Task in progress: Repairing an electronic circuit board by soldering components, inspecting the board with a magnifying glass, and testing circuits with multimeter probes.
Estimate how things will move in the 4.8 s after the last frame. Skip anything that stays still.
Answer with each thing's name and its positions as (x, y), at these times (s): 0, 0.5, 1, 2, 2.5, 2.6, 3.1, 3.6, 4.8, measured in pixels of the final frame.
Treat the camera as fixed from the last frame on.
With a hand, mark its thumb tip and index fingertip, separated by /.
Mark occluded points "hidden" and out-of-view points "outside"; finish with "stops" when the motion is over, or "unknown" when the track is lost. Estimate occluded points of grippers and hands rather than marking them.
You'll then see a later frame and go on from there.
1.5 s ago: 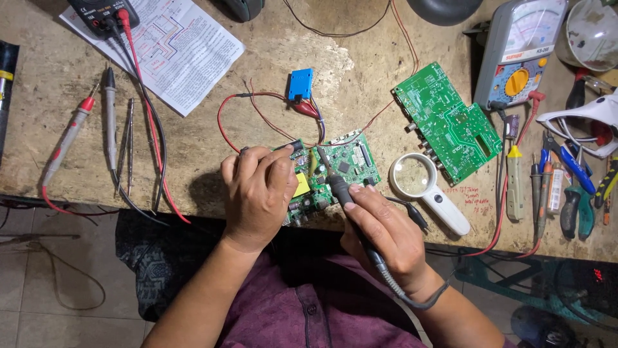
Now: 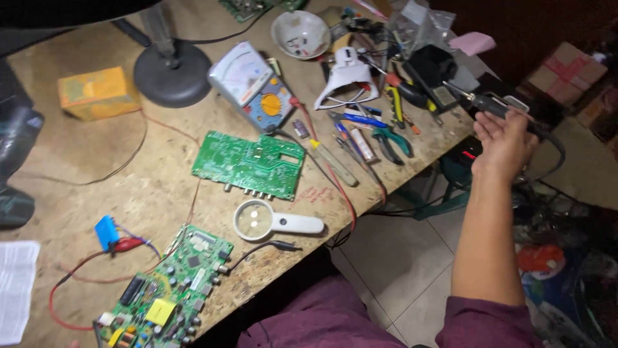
soldering iron: (496, 107) (487, 80) (434, 87) stops
white magnifying glass: (275, 222) (275, 222) (275, 222) (193, 276) (200, 290) (204, 289) (216, 293) (216, 293) (220, 309)
right hand: (512, 118)/(503, 114) (482, 81)/(481, 78) (454, 108)/(445, 104) (208, 290)/(202, 263) (211, 305)/(208, 274) (213, 305)/(212, 272) (227, 307)/(222, 272) (228, 306)/(222, 272) (232, 317)/(223, 283)

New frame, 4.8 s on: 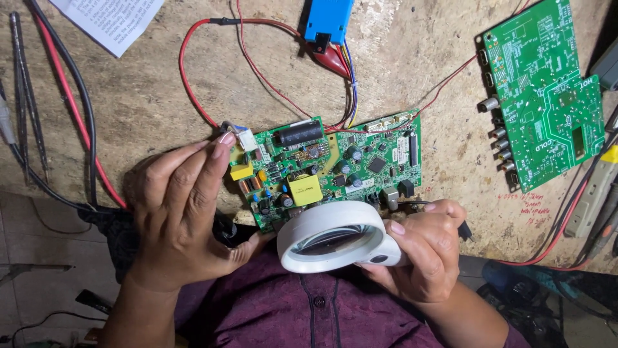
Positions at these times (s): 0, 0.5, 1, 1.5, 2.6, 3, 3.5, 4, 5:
white magnifying glass: (361, 246) (361, 252) (361, 239) (581, 232) (603, 181) stops
pair of analog multimeter probes: (609, 215) (609, 215) (609, 215) (609, 215) (609, 215) (609, 215) outside (568, 316) (461, 225)
left hand: (269, 229)/(222, 145) (266, 231)/(222, 161) (270, 233)/(226, 139) (292, 261)/(224, 163) (301, 215)/(295, 194) (304, 220)/(293, 207) (322, 256)/(328, 223) (465, 332)/outside (479, 223)/(507, 219)
right hand: (362, 262)/(395, 229) (361, 267)/(394, 235) (363, 259)/(395, 227) (567, 255)/(600, 252) outside outside outside outside outside

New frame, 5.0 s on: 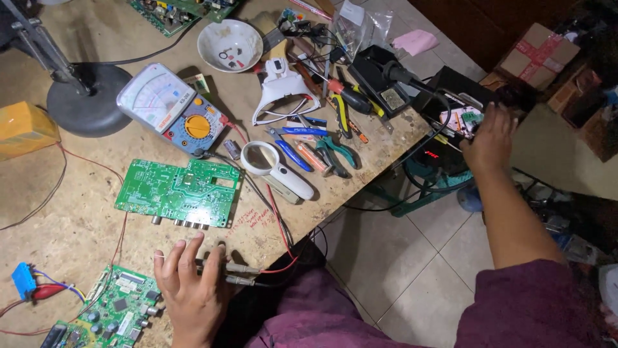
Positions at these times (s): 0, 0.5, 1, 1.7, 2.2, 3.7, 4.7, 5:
pair of analog multimeter probes: (222, 272) (232, 271) (242, 263) (235, 269) (234, 270) (223, 265) (221, 267) (228, 268)
smartphone: (462, 120) (556, 125) (537, 113) (509, 95) (512, 103) (475, 125) (476, 132) (480, 131)
left hand: (213, 266)/(220, 250) (215, 264)/(219, 249) (211, 265)/(219, 248) (208, 266)/(218, 248) (210, 265)/(217, 249) (216, 278)/(213, 248) (218, 274)/(209, 244) (214, 272)/(205, 241)
right hand: (465, 144)/(492, 106) (512, 130)/(527, 125) (519, 125)/(514, 108) (508, 105)/(494, 93) (536, 113)/(505, 97) (478, 138)/(477, 116) (507, 121)/(475, 110) (507, 122)/(480, 104)

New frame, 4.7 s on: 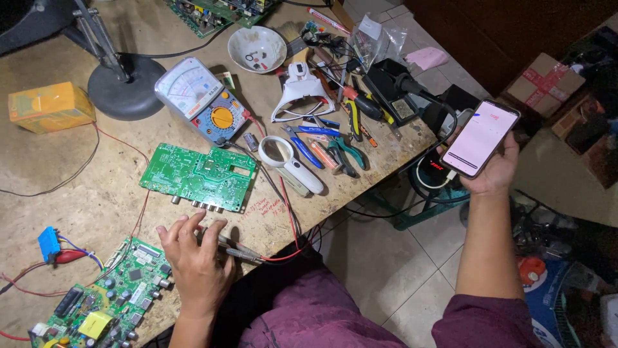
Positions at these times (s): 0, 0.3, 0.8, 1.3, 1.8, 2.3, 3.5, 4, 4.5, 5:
smartphone: (480, 139) (483, 140) (483, 131) (473, 140) (476, 138) (479, 135) (479, 159) (471, 166) (470, 164) (479, 162)
left hand: (226, 254)/(222, 222) (224, 249)/(219, 217) (222, 247)/(225, 218) (382, 191)/(382, 174) (482, 102)/(476, 84) (485, 95)/(481, 87) (396, 188)/(391, 170) (277, 276)/(272, 263) (245, 285)/(239, 269) (237, 286)/(228, 268)
right hand: (509, 130)/(480, 118) (510, 131)/(485, 115) (509, 121)/(483, 106) (501, 123)/(470, 111) (505, 120)/(482, 116) (506, 121)/(487, 117) (502, 143)/(485, 140) (482, 144)/(473, 152) (483, 137)/(471, 150) (497, 134)/(487, 149)

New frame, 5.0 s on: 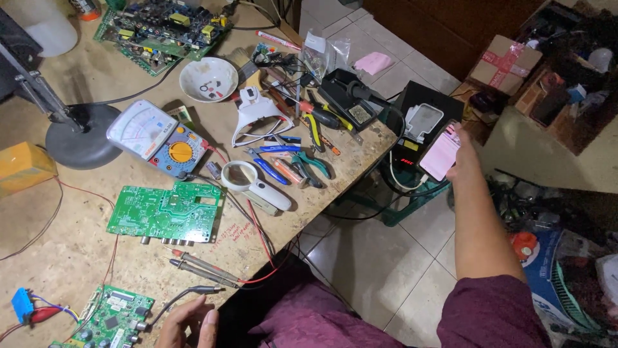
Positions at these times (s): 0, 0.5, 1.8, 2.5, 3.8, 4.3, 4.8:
smartphone: (443, 152) (478, 124) (438, 103) (437, 109) (444, 107) stops
left hand: (215, 314)/(204, 298) (209, 316)/(197, 301) (220, 311)/(209, 297) (219, 309)/(210, 297) (207, 324)/(201, 313) (210, 316)/(204, 305) (212, 313)/(205, 306)
right hand: (454, 123)/(449, 138) (466, 104)/(523, 103) (428, 86)/(460, 86) (433, 91)/(458, 94) (441, 90)/(483, 91) (433, 102)/(477, 86) (431, 97)/(479, 84)

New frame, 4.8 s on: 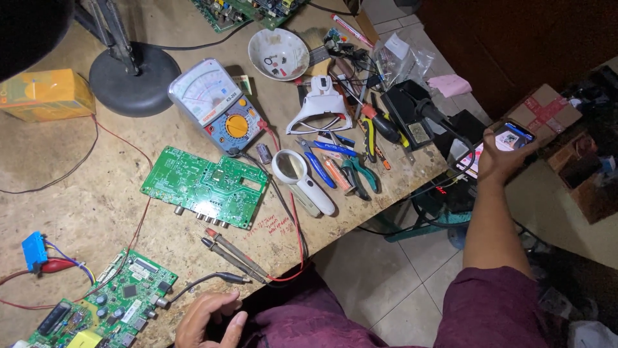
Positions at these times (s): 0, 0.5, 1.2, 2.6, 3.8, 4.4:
thin red wire: (150, 199) (150, 199) (150, 199) (150, 199) (150, 199) (138, 177)
left hand: (244, 306)/(238, 296) (247, 305)/(241, 293) (250, 305)/(243, 293) (249, 311)/(242, 296) outside outside
right hand: (488, 132)/(544, 133) (496, 128)/(545, 128) (468, 144)/(506, 151) (481, 138)/(515, 147) unknown

